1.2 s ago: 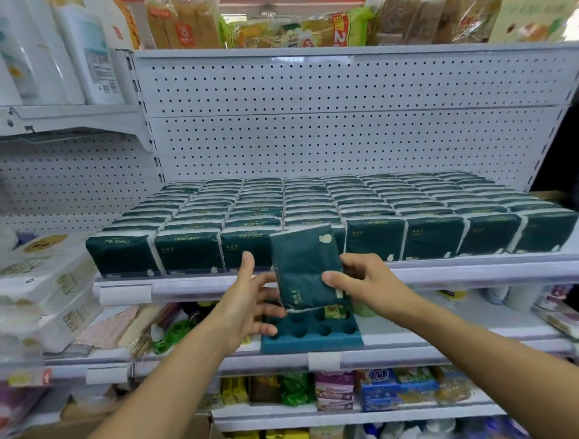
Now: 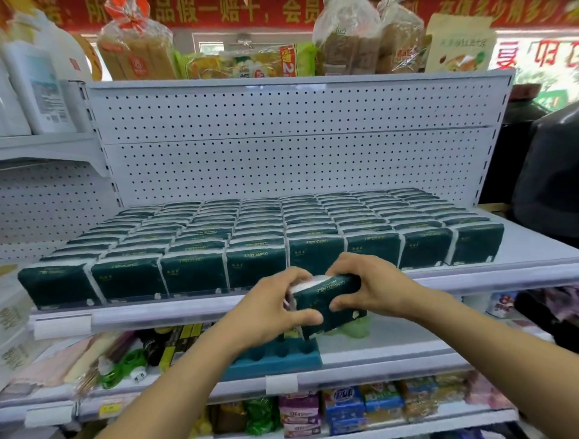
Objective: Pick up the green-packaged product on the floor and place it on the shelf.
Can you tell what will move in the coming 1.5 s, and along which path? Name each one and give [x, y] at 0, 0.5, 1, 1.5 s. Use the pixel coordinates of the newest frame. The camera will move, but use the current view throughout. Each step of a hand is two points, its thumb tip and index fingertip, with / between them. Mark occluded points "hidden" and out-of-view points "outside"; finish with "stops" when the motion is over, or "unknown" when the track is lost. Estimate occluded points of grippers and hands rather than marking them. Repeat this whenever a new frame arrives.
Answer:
dark green tissue pack: [327, 303] [319, 261] stops
left hand: [323, 312]/[317, 279] [272, 274]/[264, 225] [269, 270]/[266, 224] [271, 268]/[267, 226]
right hand: [327, 306]/[327, 283] [319, 265]/[324, 241] [310, 281]/[308, 237] [304, 275]/[306, 236]

